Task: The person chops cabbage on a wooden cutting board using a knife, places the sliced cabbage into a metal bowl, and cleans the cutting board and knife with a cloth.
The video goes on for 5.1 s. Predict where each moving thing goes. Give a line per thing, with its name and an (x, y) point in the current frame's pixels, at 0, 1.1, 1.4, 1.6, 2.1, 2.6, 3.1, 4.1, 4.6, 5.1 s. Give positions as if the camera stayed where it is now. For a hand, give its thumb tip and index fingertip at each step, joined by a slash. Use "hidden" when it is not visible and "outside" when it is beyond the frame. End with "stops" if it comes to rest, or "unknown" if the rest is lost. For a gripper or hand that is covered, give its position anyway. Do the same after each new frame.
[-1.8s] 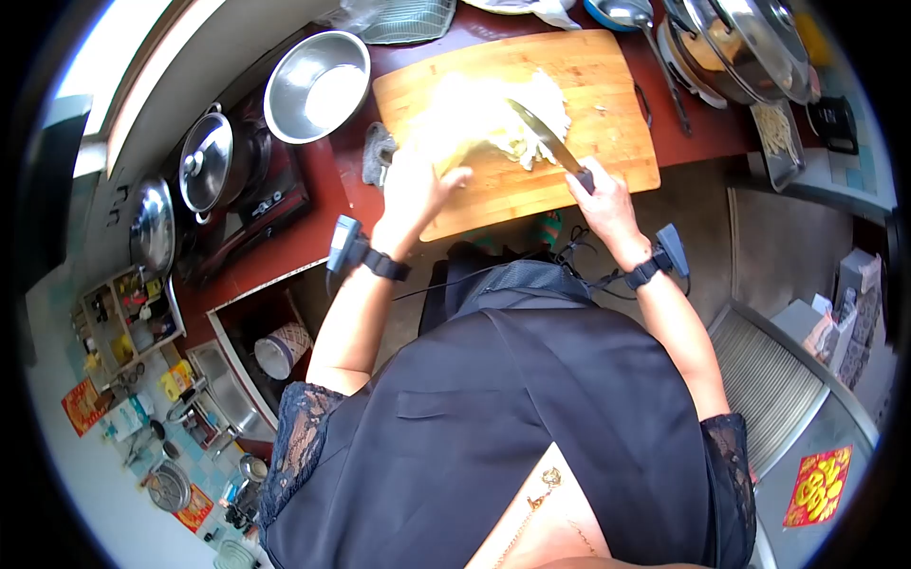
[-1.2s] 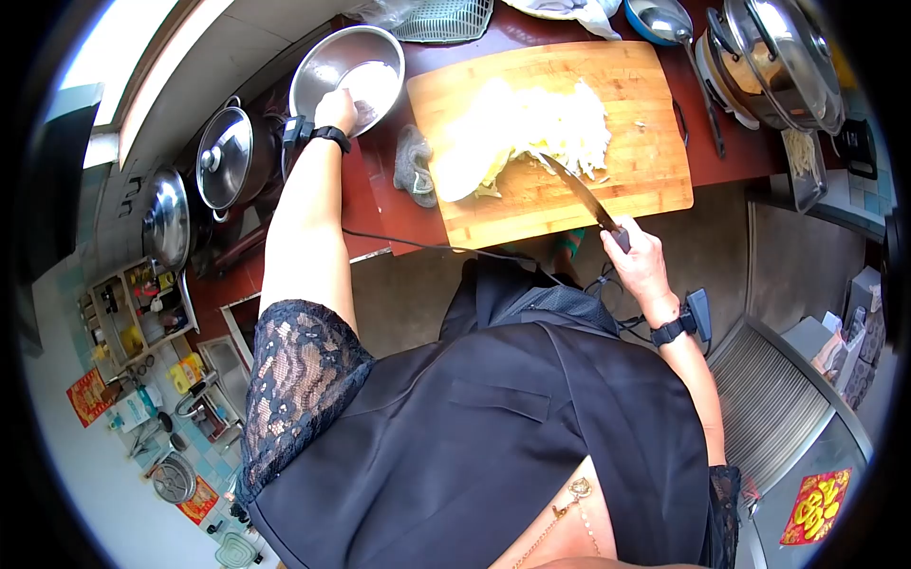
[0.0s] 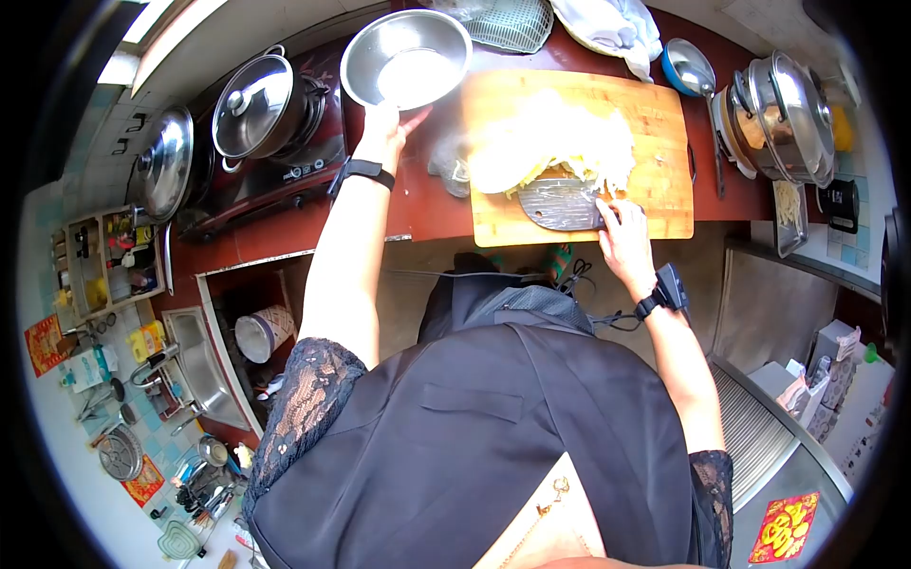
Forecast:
stainless steel bowl: (407, 61) (280, 388) (271, 389) (246, 395) (219, 400) (210, 415) (182, 427) (203, 392) (286, 340) (388, 109)
left hand: (401, 94)/(398, 86) (294, 383)/(300, 369) (284, 395)/(292, 386) (260, 397)/(270, 393) (239, 407)/(247, 402) (229, 419)/(234, 411) (198, 431)/(189, 437) (218, 409)/(218, 398) (278, 365)/(284, 341) (367, 145)/(372, 135)
right hand: (607, 233)/(603, 202) (337, 396)/(332, 395) (302, 358)/(301, 353) (283, 357)/(284, 352) (232, 358)/(233, 353) (218, 395)/(217, 391) (224, 383)/(223, 381) (385, 356)/(395, 351) (525, 243)/(524, 234) (554, 194)/(550, 180)

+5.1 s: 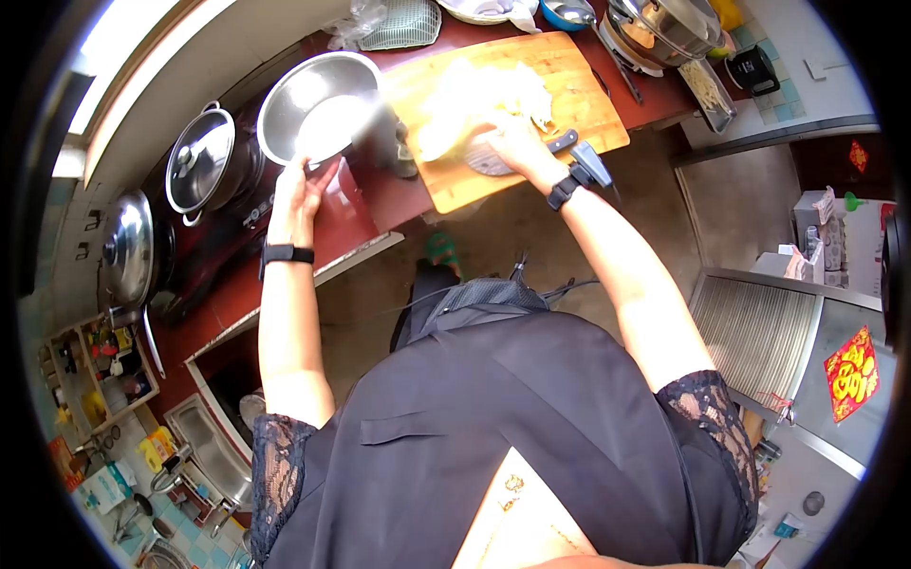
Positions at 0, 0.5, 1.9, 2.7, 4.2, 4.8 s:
stainless steel bowl: (322, 111) (333, 76) stops
cleaver with dark handle: (498, 159) (503, 154) (574, 94) (541, 115) (457, 28) (564, 114)
napa cabbage wedge: (446, 114) (446, 114) (446, 114) (446, 114) (446, 114) (463, 62)
pile of sliced cabbage: (515, 97) (515, 97) (515, 97) (512, 99) (335, 81) (335, 81)
left hand: (311, 152)/(313, 146) (331, 107)/(334, 112) (444, 126)/(409, 108) (545, 99)/(523, 84) (403, 84)/(396, 74) (452, 108)/(454, 91)
right hand: (486, 134)/(478, 125) (541, 155)/(534, 140) (591, 106)/(588, 106) (548, 118)/(541, 119) (473, 32)/(475, 38) (584, 125)/(580, 127)

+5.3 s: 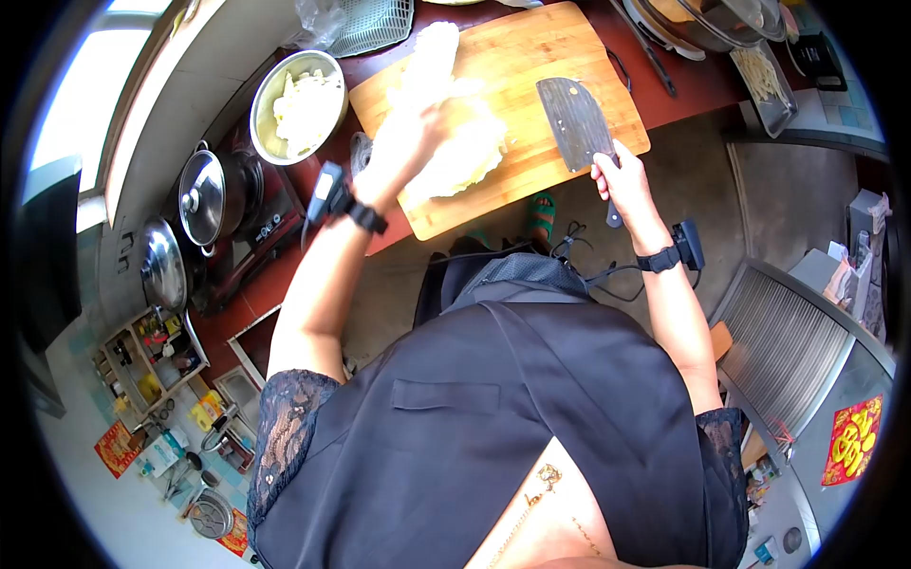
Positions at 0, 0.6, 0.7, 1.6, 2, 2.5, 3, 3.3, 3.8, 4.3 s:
cleaver with dark handle: (578, 128) (587, 136) (585, 133) (479, 120) (492, 96) (453, 133) (446, 119) (448, 133) stops
napa cabbage wedge: (427, 74) (410, 63) (411, 68) (407, 170) (439, 149) (445, 146) (435, 157) (435, 157) (445, 150) (450, 146)
left hand: (442, 137)/(441, 120) (395, 41)/(405, 34) (386, 52)/(389, 41) (382, 192)/(388, 194) (411, 165)/(407, 166) (419, 162)/(404, 155) (399, 149)/(402, 158) (401, 167)/(398, 166) (408, 185)/(388, 155) (424, 180)/(430, 156)
right hand: (595, 156)/(592, 157) (601, 162)/(598, 165) (601, 160)/(597, 164) (498, 143)/(496, 124) (508, 127)/(509, 118) (458, 163)/(450, 142) (470, 136)/(471, 122) (474, 150)/(472, 134) (471, 158)/(466, 137) (473, 160)/(476, 145)

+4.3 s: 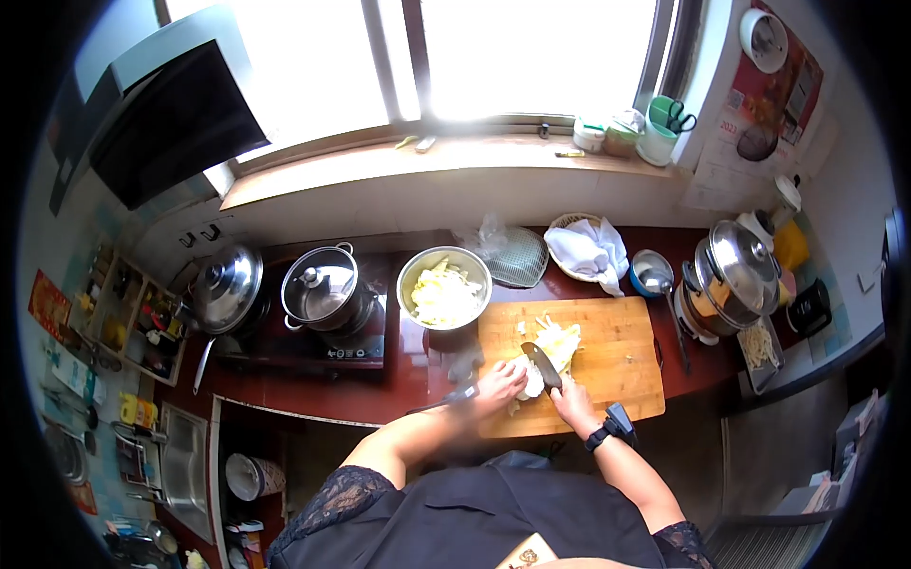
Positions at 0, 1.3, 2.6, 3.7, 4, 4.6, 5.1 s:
cleaver with dark handle: (542, 366) (544, 369) (548, 380) (516, 374) (530, 380) (519, 375) (520, 374)
right hand: (553, 390)/(557, 381) (553, 394)/(558, 384) (557, 401)/(559, 394) (540, 388)/(538, 379) (552, 405)/(553, 395) (538, 398)/(538, 386) (541, 392)/(538, 380)

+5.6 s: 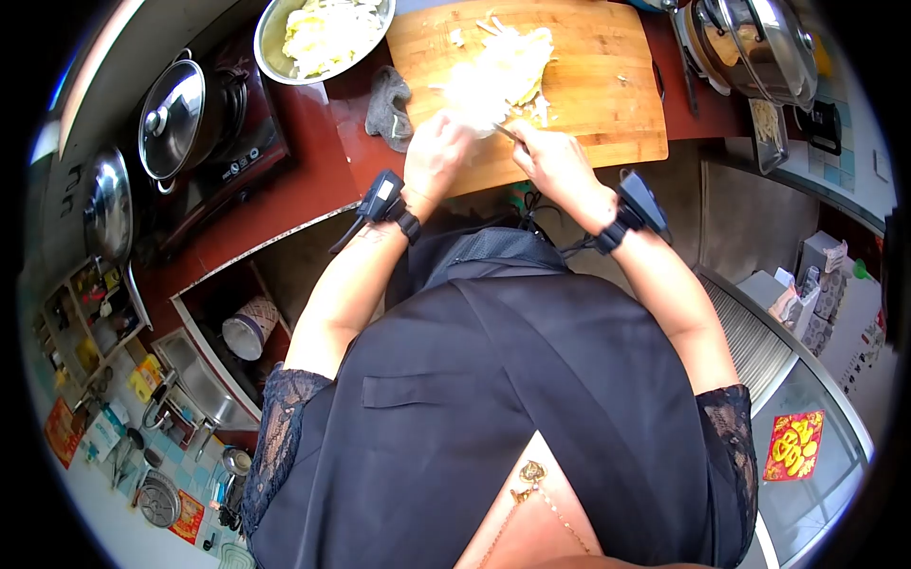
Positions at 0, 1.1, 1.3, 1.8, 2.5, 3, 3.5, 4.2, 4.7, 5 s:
cleaver with dark handle: (480, 117) (467, 108) (467, 117) (452, 117) (462, 127) (460, 135) (566, 86) (600, 105) (480, 123) (532, 89)
napa cabbage wedge: (467, 118) (457, 121) (457, 125) (449, 135) (447, 136) (443, 141) hidden hidden hidden hidden
leafy cabbage piece: (521, 64) (521, 64) (521, 64) (521, 64) (521, 64) (521, 64) (521, 64) (503, 33) (457, 31) (468, 79)
pile of sliced cabbage: (480, 87) (480, 87) (480, 87) (480, 87) (480, 87) (480, 87) (480, 87) (480, 87) (497, 94) (519, 67)
left hand: (461, 146)/(470, 128) (453, 149)/(463, 131) (453, 146)/(462, 128) (454, 151)/(463, 134) (442, 146)/(449, 131) (443, 144)/(444, 135) (474, 118)/(467, 100) (496, 47)/(486, 39) (455, 47)/(455, 34) (455, 114)/(462, 99)
right hand: (516, 149)/(513, 132) (502, 134)/(500, 121) (499, 147)/(497, 130) (489, 149)/(484, 131) (498, 157)/(493, 137) (498, 161)/(488, 139) (584, 125)/(581, 113) (618, 141)/(612, 128) (516, 144)/(502, 121) (553, 115)/(547, 100)

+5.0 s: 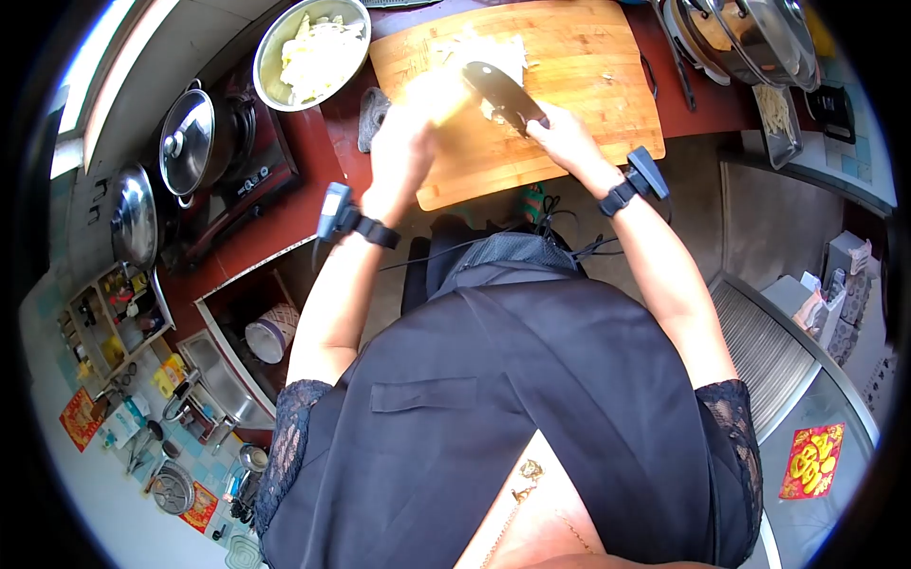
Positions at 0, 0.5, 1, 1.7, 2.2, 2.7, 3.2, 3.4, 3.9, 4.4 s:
cleaver with dark handle: (504, 97) (464, 133) (444, 129) (459, 148) (453, 157) (571, 73) (520, 84) (525, 88) (369, 25) (495, 27)
leafy cabbage piece: (434, 95) (445, 127) (446, 135) (446, 136) (445, 154) hidden hidden hidden hidden hidden
pile of sliced cabbage: (490, 60) (490, 60) (490, 60) (490, 60) (490, 60) (464, 85) (475, 69) (477, 70) (311, 34) (305, 54)
left hand: (427, 129)/(431, 115) (443, 165)/(454, 142) (440, 174)/(449, 147) (438, 168)/(442, 150) (437, 171)/(435, 156) (458, 124)/(429, 110) (512, 82)/(482, 62) (516, 91)/(494, 68) (357, 24)/(342, 13) (374, 84)/(360, 65)
right hand: (526, 121)/(522, 106) (493, 153)/(498, 146) (478, 151)/(478, 138) (495, 169)/(491, 155) (483, 176)/(481, 159) (572, 95)/(575, 102) (516, 104)/(518, 110) (523, 113)/(524, 118) (364, 54)/(371, 56) (514, 51)/(516, 37)

